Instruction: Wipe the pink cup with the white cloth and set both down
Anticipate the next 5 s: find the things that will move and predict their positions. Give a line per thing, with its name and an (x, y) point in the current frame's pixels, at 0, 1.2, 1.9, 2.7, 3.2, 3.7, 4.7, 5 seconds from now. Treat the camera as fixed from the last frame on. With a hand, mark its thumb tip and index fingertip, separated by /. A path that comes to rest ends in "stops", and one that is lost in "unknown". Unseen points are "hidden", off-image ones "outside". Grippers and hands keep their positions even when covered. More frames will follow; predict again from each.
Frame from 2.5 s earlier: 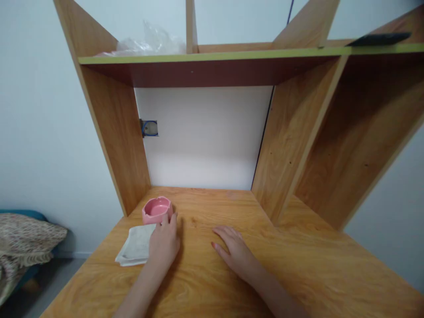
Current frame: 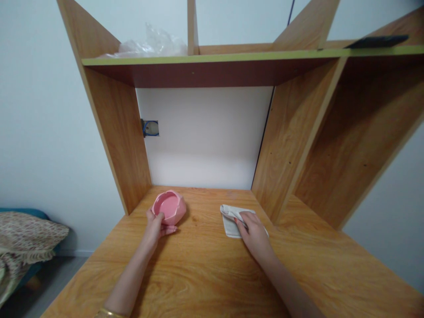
pink faceted cup: (169, 208) (206, 229) (215, 231) (216, 224) (214, 225) (215, 226) (215, 233) (215, 228)
white cloth: (236, 221) (225, 225) (229, 237) (230, 237) (230, 236) (232, 234) (230, 238) (229, 237)
left hand: (166, 213)/(159, 207) (206, 232)/(201, 211) (218, 246)/(215, 213) (222, 249)/(210, 221) (221, 247)/(208, 228) (223, 247)/(211, 231) (217, 248)/(210, 219) (221, 248)/(201, 213)
right hand: (237, 219)/(235, 221) (220, 231)/(216, 232) (227, 232)/(229, 214) (227, 226)/(232, 210) (226, 226)/(244, 206) (228, 223)/(243, 202) (229, 227)/(236, 207) (231, 226)/(238, 207)

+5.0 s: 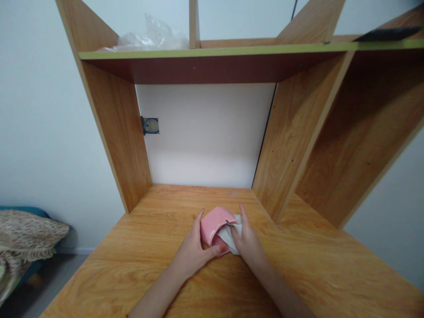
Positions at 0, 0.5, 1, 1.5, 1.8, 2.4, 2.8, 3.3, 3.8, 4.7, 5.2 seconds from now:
left hand: (222, 247)/(202, 211) (225, 250)/(211, 230) (226, 249)/(213, 230) (220, 249)/(211, 218) (218, 242)/(207, 216) (222, 243)/(210, 220) (223, 242)/(210, 228) (221, 248)/(214, 228) (224, 248)/(204, 212) (222, 244)/(210, 222) (219, 247)/(211, 217)

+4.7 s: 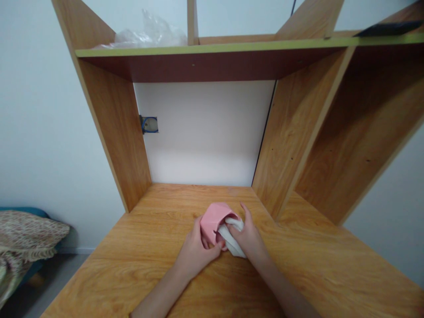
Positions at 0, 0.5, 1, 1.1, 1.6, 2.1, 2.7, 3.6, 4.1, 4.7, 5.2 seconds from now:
left hand: (223, 243)/(210, 220) (220, 246)/(211, 216) (219, 239)/(205, 212) (219, 238)/(206, 212) (226, 250)/(214, 223) (224, 246)/(211, 230) (221, 247)/(214, 230) (226, 247)/(214, 223) (225, 246)/(212, 230) (223, 248)/(215, 230) (221, 239)/(213, 219)

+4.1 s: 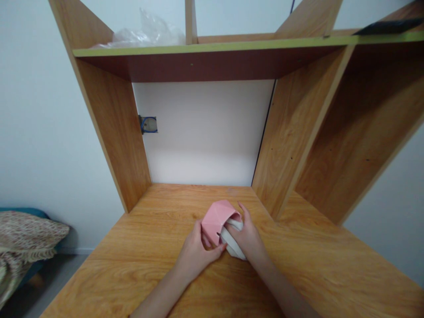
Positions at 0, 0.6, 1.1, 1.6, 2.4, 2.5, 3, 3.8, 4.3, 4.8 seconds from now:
left hand: (224, 246)/(211, 230) (223, 248)/(214, 230) (220, 239)/(213, 219) (226, 248)/(213, 225) (222, 248)/(213, 231) (221, 249)/(213, 229) (218, 243)/(207, 214) (223, 242)/(209, 219) (221, 249)/(210, 221) (218, 240)/(203, 211)
right hand: (227, 222)/(238, 203) (232, 223)/(238, 202) (234, 227)/(236, 204) (231, 220)/(239, 201) (231, 224)/(239, 202) (231, 225)/(238, 201) (232, 226)/(236, 203) (229, 223)/(239, 204) (229, 226)/(235, 203) (234, 221)/(241, 202)

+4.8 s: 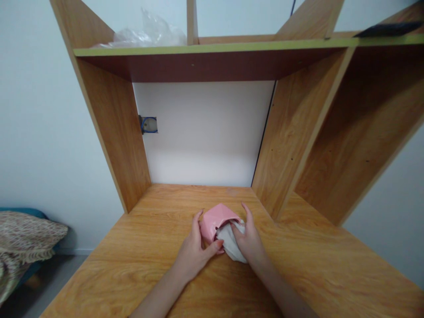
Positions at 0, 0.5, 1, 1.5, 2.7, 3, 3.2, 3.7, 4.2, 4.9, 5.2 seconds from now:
pink faceted cup: (217, 223) (219, 220) (217, 225) (218, 223) (216, 230) (217, 225) (221, 219) (218, 223) (212, 227) (197, 215) (198, 215)
left hand: (219, 241)/(203, 212) (224, 249)/(212, 225) (218, 248)/(212, 226) (216, 239)/(204, 211) (220, 252)/(209, 216) (218, 242)/(202, 210) (224, 250)/(203, 210) (221, 249)/(209, 216) (211, 232)/(206, 218) (188, 214)/(189, 226) (189, 214)/(190, 225)
right hand: (234, 221)/(242, 203) (228, 220)/(241, 203) (231, 224)/(239, 202) (232, 223)/(239, 204) (229, 227)/(235, 204) (231, 223)/(237, 204) (232, 220)/(240, 203) (229, 222)/(239, 203) (231, 222)/(239, 202) (232, 218)/(231, 215) (235, 221)/(233, 225)

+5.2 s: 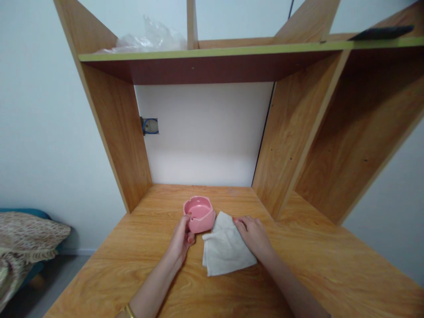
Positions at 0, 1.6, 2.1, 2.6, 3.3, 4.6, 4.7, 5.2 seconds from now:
pink faceted cup: (199, 214) (225, 216) (242, 213) (256, 210) stops
white cloth: (227, 246) (225, 274) (226, 274) (226, 275) (225, 276) (219, 242) stops
left hand: (190, 213)/(191, 224) (208, 222)/(208, 219) (208, 230)/(211, 226) (200, 229)/(200, 231) (205, 239)/(202, 244) (207, 223)/(207, 226) (209, 224)/(209, 227) (209, 231)/(210, 223)
right hand: (236, 220)/(233, 224) (222, 229)/(235, 200) unknown

